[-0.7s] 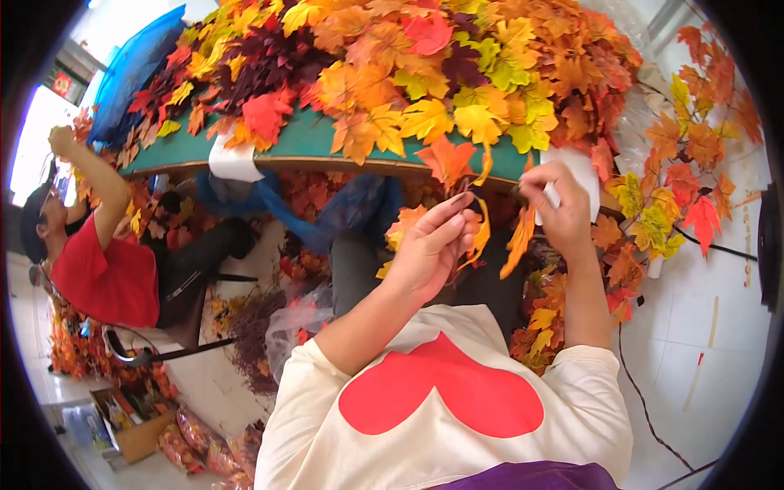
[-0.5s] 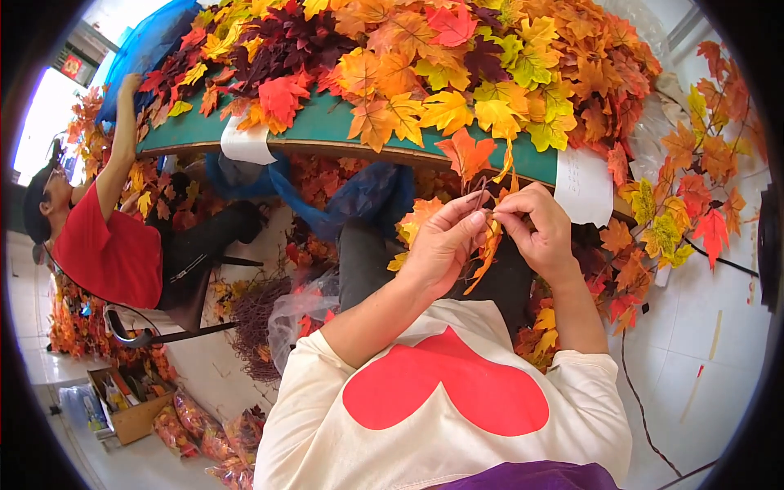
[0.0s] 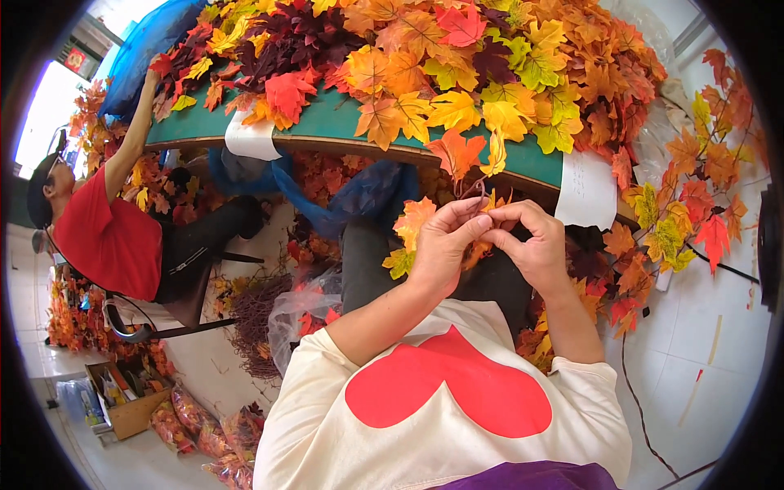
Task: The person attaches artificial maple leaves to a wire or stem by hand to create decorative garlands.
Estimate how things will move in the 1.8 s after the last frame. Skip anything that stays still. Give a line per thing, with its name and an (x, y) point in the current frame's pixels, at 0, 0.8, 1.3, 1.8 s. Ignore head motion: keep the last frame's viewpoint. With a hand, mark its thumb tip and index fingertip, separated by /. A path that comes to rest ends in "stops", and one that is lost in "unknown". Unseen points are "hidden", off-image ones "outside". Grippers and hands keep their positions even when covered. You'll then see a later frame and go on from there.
wire sprig with maple leaves: (461, 196) (466, 199) (445, 212) (442, 218)
single orange maple leaf: (478, 251) (515, 264) (496, 277) (489, 275)
left hand: (483, 218)/(482, 201) (484, 218)/(493, 214) (481, 211)/(486, 218) (484, 218)/(488, 222)
right hand: (488, 233)/(496, 214) (514, 231)/(514, 215) (500, 243)/(509, 235) (504, 242)/(512, 240)

